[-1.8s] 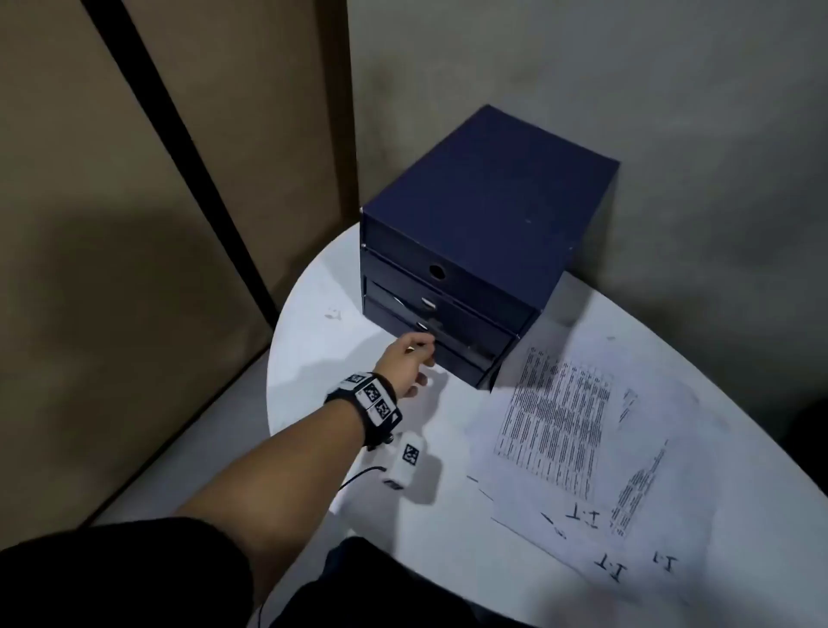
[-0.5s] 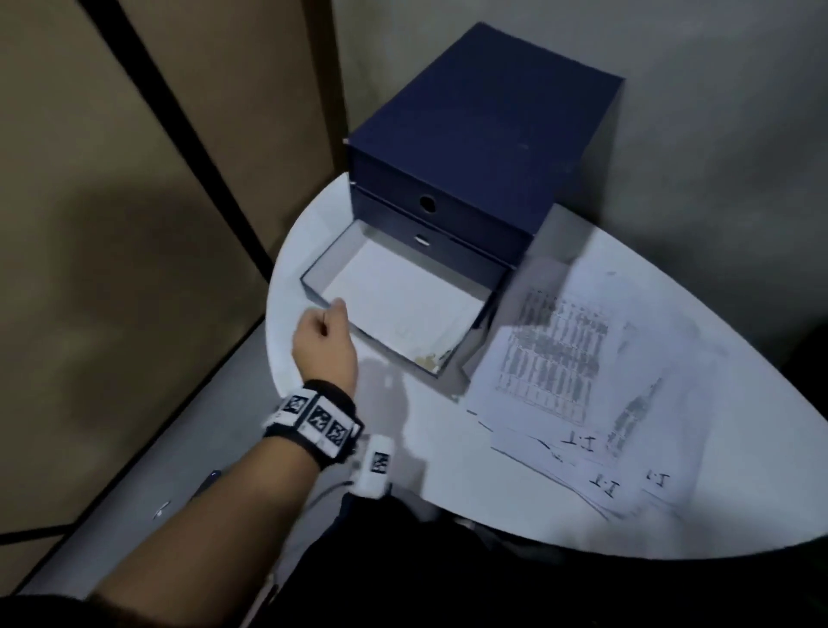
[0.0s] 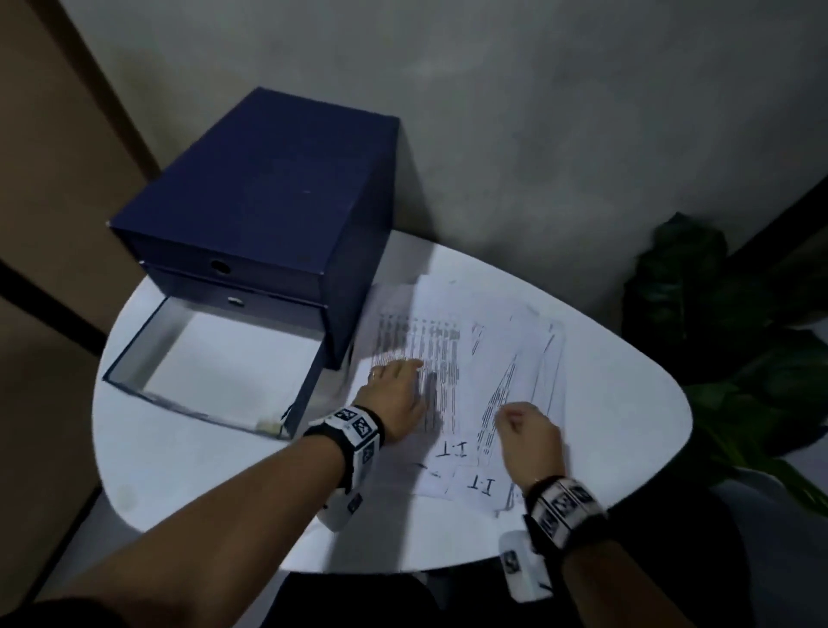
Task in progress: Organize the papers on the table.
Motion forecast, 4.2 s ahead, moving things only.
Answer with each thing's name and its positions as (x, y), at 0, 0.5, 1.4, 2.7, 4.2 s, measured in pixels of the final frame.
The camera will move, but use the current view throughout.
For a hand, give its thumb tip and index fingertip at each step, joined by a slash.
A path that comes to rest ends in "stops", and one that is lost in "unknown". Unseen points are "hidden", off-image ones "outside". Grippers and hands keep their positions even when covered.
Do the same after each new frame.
stack of printed papers: (453, 388) (455, 385) (462, 393) (419, 339) (474, 365)
left hand: (422, 397)/(418, 359) (421, 401)/(411, 356) (434, 382)/(385, 349) (386, 308)/(378, 298) (388, 349)/(389, 372)
right hand: (499, 418)/(500, 415) (478, 397)/(530, 394) (489, 403)/(495, 385) (460, 403)/(529, 393) (524, 353)/(545, 347)

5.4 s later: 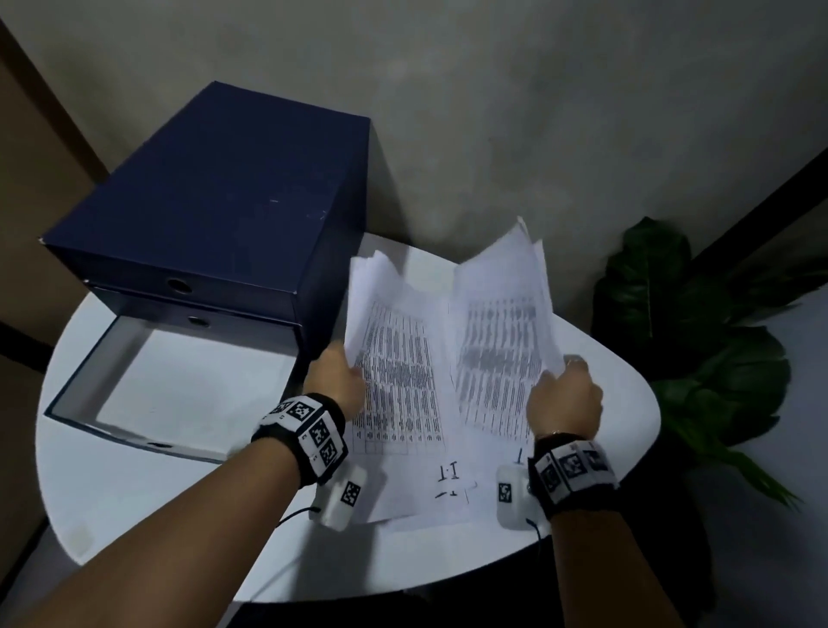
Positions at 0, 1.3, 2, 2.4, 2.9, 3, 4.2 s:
stack of printed papers: (420, 378) (394, 345) (396, 336) (397, 339) (425, 404) (432, 416) (455, 327)
left hand: (353, 367)/(352, 351) (338, 330)/(347, 312) (347, 328)/(354, 307) (346, 329)/(352, 311) (388, 393)/(373, 375) (389, 396)/(376, 392) (406, 334)/(394, 308)
right hand: (558, 373)/(565, 360) (456, 419)/(494, 410) (447, 420)/(507, 401) (470, 408)/(499, 403) (618, 317)/(640, 307) (582, 330)/(598, 324) (495, 330)/(514, 313)

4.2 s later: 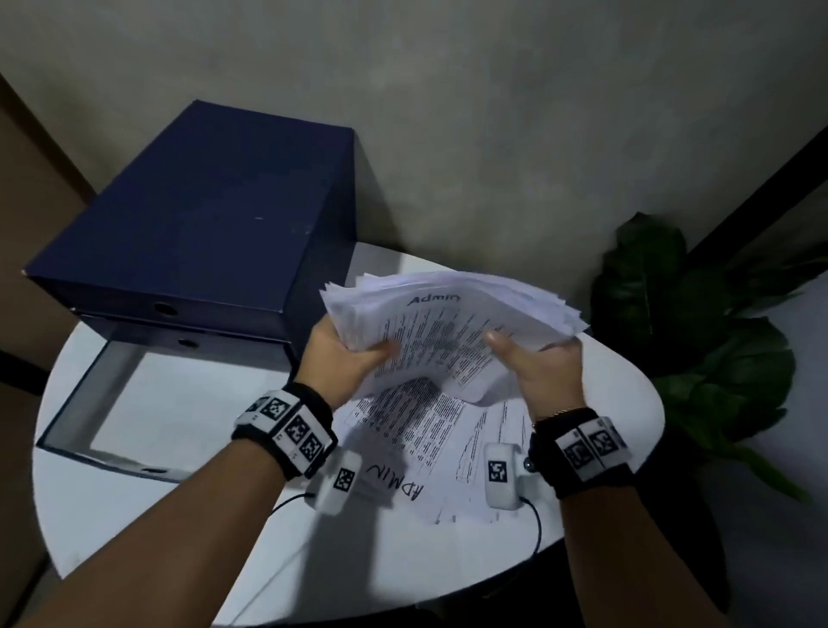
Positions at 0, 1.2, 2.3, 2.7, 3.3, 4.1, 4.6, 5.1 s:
stack of printed papers: (446, 337) (420, 328) (425, 409) (415, 406) (411, 408) (399, 413) (459, 407) (442, 421)
left hand: (397, 346)/(384, 320) (380, 331)/(373, 336) (384, 403)/(348, 392) (361, 396)/(350, 371) (358, 406)/(348, 387) (355, 405)/(335, 387) (350, 359)/(348, 389) (355, 377)/(338, 387)
right hand: (487, 338)/(505, 319) (524, 425)/(520, 406) (479, 431)/(484, 398) (487, 421)/(520, 415) (548, 367)/(564, 356) (609, 316)/(616, 305) (523, 406)/(524, 393) (487, 435)/(505, 418)

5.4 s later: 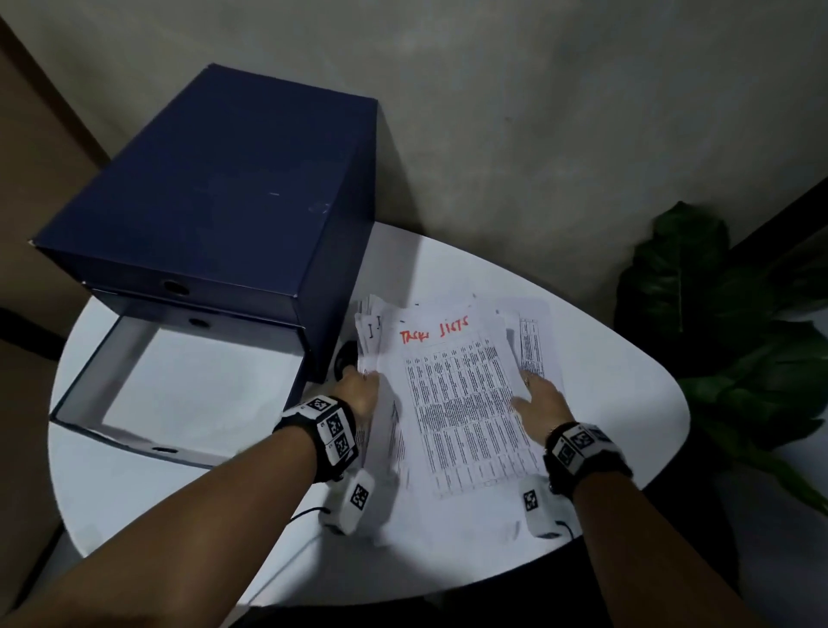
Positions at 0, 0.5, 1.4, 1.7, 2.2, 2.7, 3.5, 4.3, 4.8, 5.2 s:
stack of printed papers: (455, 414) (435, 409) (478, 321) (464, 312) (431, 253) (435, 262) (433, 292) (424, 410) (441, 418) (435, 404)
left hand: (369, 367)/(353, 375) (391, 387)/(375, 375) (431, 335)/(415, 306) (410, 329)/(405, 314) (385, 273)/(370, 254) (388, 280)/(379, 260) (385, 303)/(372, 286) (391, 392)/(369, 388) (374, 376)/(352, 396) (389, 378)/(353, 359)
right hand: (516, 397)/(521, 372) (465, 423)/(506, 391) (511, 335)/(532, 310) (497, 375)/(524, 349) (491, 392)/(515, 383) (510, 423)/(563, 405) (517, 440)/(546, 414) (693, 352)/(710, 346) (510, 446)/(540, 420) (484, 395)/(494, 364)

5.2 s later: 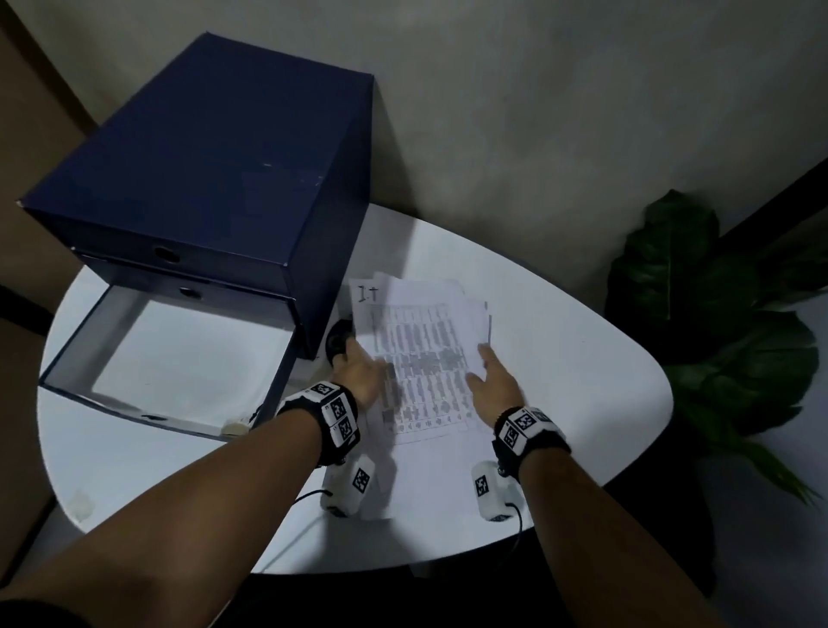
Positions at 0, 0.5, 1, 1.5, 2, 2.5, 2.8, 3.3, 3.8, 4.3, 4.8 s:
stack of printed papers: (424, 382) (429, 380) (487, 248) (457, 316) (441, 319) (446, 317) (445, 315) (445, 317) (449, 313) (450, 338) (455, 330)
left hand: (379, 354)/(344, 336) (389, 355)/(380, 351) (399, 264)/(388, 239) (399, 277)/(376, 250) (365, 215)/(365, 199) (390, 203)/(395, 192) (363, 204)/(371, 221) (380, 204)/(378, 197) (421, 268)/(391, 202) (413, 262)/(382, 227) (424, 284)/(396, 227)
right hand: (472, 375)/(484, 345) (469, 394)/(488, 402) (527, 305)/(539, 288) (508, 311)/(543, 288) (576, 276)/(584, 264) (570, 278)/(567, 264) (569, 270)/(562, 263) (568, 260)/(574, 256) (503, 293)/(580, 257) (574, 278)/(576, 277) (549, 286)/(584, 271)

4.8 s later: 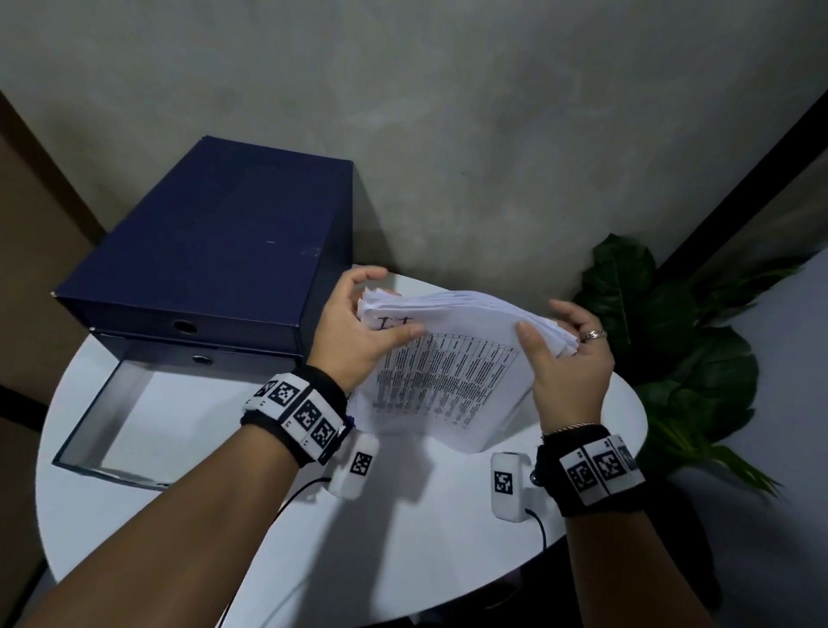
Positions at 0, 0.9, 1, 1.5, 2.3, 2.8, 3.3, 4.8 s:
stack of printed papers: (450, 368) (453, 370) (449, 368) (450, 372) (447, 365) (464, 363) (453, 281) (450, 347)
left hand: (419, 332)/(392, 287) (421, 338)/(401, 303) (414, 333)/(400, 305) (407, 318)/(383, 298) (387, 283)/(383, 270) (450, 305)/(439, 289) (367, 288)/(361, 276) (402, 320)/(378, 294)
right hand: (522, 323)/(548, 308) (563, 313)/(571, 304) (531, 317)/(570, 301) (497, 351)/(535, 319) (489, 350)/(559, 311) (475, 296)/(494, 278) (500, 342)/(483, 351) (520, 338)/(542, 318)

